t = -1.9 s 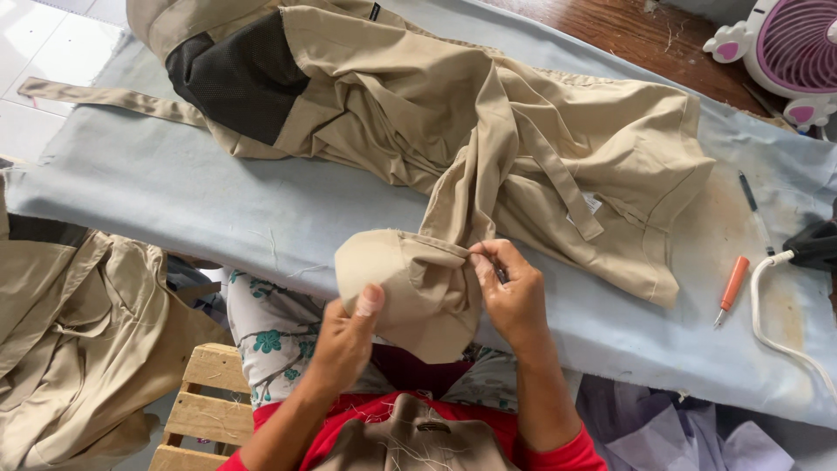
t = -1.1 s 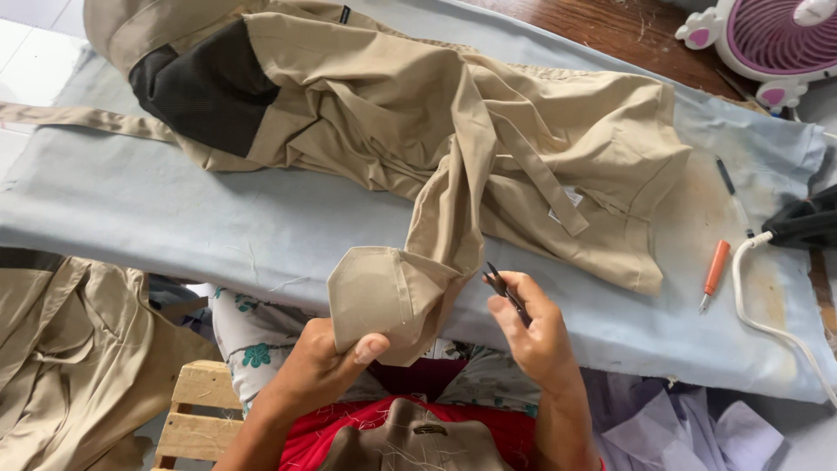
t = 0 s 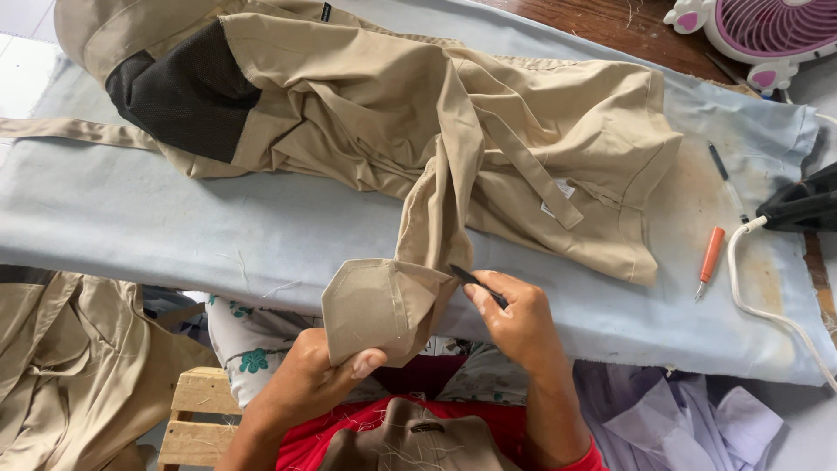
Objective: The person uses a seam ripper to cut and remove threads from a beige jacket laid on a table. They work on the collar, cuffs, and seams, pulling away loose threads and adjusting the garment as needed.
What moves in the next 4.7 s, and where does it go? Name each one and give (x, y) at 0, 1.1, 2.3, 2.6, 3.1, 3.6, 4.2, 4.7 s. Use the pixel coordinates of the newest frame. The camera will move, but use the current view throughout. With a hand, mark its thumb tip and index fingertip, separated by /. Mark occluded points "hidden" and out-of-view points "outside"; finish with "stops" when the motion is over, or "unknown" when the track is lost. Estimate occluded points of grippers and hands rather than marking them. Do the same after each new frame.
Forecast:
black thread snips: (480, 287) (459, 283) (472, 320) (457, 308) (478, 320) (451, 313) (463, 309) (465, 311)
left hand: (375, 355)/(347, 368) (387, 291)/(384, 258) (389, 313)/(402, 313) (392, 315)/(407, 315) (393, 313)/(404, 315) (390, 316)/(407, 317) (420, 327)/(410, 317) (415, 304)/(409, 317)
right hand: (471, 290)/(468, 280) (429, 283)/(443, 264) (440, 305)/(440, 291) (439, 299)/(437, 301) (453, 316)/(451, 301) (441, 316)/(448, 304) (449, 311)/(438, 314) (445, 309)/(437, 310)

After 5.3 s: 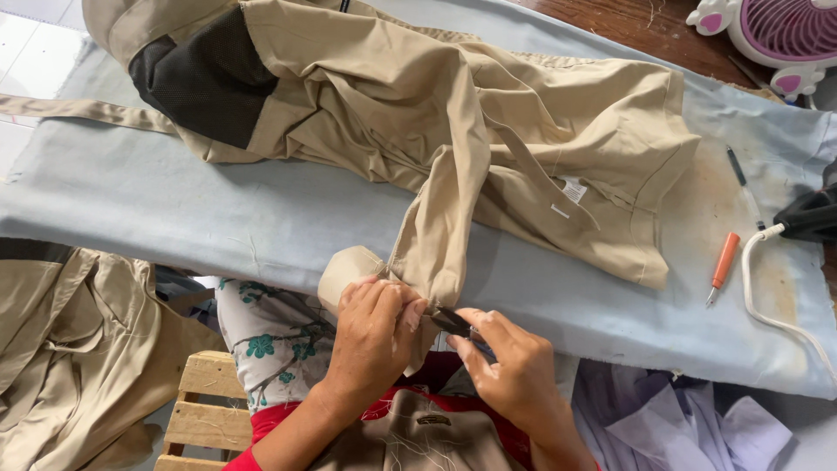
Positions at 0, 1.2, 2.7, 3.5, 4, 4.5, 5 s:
black thread snips: (458, 326) (497, 306) (491, 339) (479, 294) (491, 307) stops
left hand: (417, 300)/(410, 311) (297, 360)/(293, 359) (429, 272)/(438, 264) (438, 285)/(452, 283) (442, 286)/(453, 282) (442, 286)/(452, 278) (447, 295)/(463, 283)
right hand: (454, 334)/(461, 313) (469, 308)/(470, 287) (462, 336)/(464, 352) (462, 286)/(462, 292) (478, 312)/(473, 298) (483, 308)/(488, 294) (483, 310)/(488, 297)

